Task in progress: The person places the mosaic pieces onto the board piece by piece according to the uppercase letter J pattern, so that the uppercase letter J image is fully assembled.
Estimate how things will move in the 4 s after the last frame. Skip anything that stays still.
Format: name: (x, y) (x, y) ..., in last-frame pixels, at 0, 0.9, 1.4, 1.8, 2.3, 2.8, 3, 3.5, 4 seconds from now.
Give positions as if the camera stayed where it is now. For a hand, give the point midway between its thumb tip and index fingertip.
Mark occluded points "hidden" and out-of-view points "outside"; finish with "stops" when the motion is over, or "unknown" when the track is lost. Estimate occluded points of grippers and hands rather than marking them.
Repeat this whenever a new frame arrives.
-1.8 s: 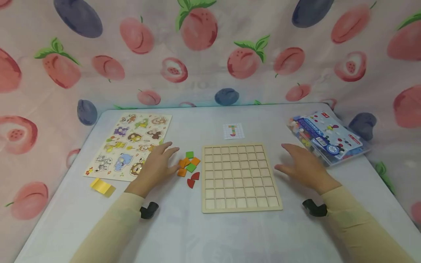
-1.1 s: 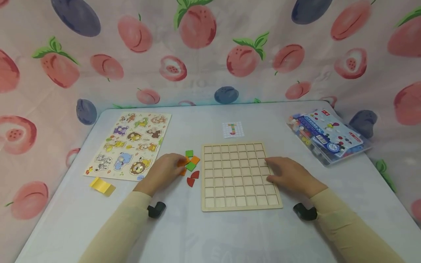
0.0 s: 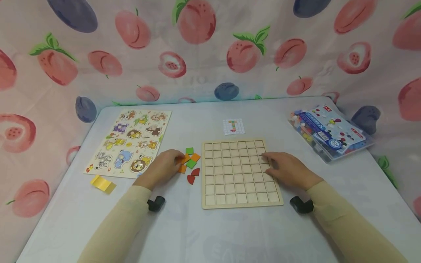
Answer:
orange square tile: (182, 160) (179, 159) (187, 157) (194, 159) (209, 160) (220, 157) (223, 157) (226, 155) (227, 155)
left hand: (184, 162) (182, 161) (190, 158) (197, 161) (211, 160) (222, 157) (223, 156) (229, 155) (229, 154)

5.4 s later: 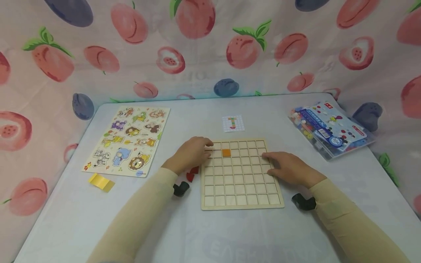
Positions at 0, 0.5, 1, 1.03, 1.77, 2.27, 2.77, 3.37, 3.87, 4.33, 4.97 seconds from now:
green square tile: hidden (193, 162) (191, 161) (191, 161) (193, 161) (193, 161) (192, 160) (199, 157) (211, 154) (220, 153) (230, 152)
left hand: (212, 150) (197, 155) (192, 161) (191, 161) (195, 162) (193, 162) (192, 162) (200, 157) (210, 153) (220, 151) (230, 150)

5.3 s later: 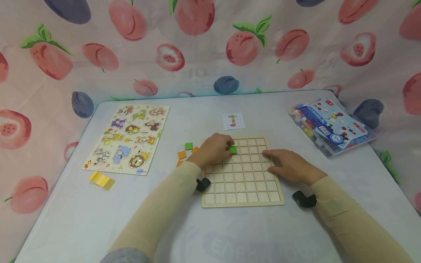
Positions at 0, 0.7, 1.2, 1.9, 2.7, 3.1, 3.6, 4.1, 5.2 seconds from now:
left hand: (233, 148) (236, 149) (236, 148) (237, 149) (237, 148) (236, 146) (230, 145) (211, 151) (183, 155)

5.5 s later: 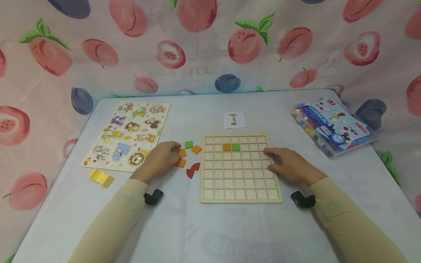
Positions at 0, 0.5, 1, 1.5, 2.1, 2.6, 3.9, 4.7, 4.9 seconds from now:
orange square tile: (182, 153) (182, 153) (182, 153) (184, 152) (193, 148) (206, 146) (233, 141) (240, 146) (242, 147)
left hand: (182, 153) (182, 153) (183, 153) (184, 150) (194, 147) (207, 144) (236, 140) (243, 143) (243, 144)

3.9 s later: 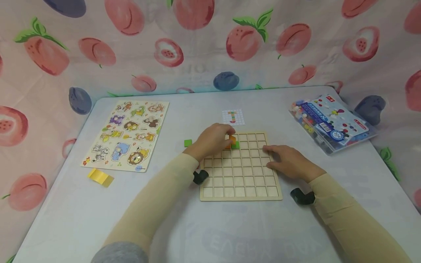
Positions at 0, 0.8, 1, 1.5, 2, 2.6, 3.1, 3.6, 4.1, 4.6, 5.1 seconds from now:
orange square tile: (232, 140) (239, 145) (241, 145) stops
left hand: (235, 138) (242, 142) (242, 142) (244, 142) (246, 143) (245, 143) (245, 143) (244, 143) (234, 141) (216, 142) (198, 142)

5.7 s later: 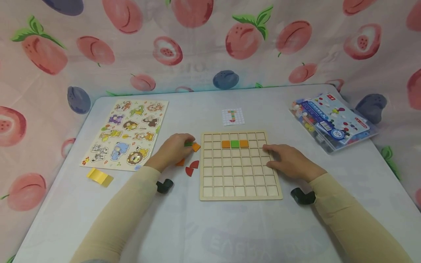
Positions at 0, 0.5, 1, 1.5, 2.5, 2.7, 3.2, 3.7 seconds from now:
orange square tile: (196, 147) (196, 147) (197, 149) (197, 150) (200, 150) (204, 150) (215, 151) (225, 152)
left hand: (195, 145) (197, 146) (198, 148) (197, 149) (201, 148) (205, 149) (217, 150) (227, 149)

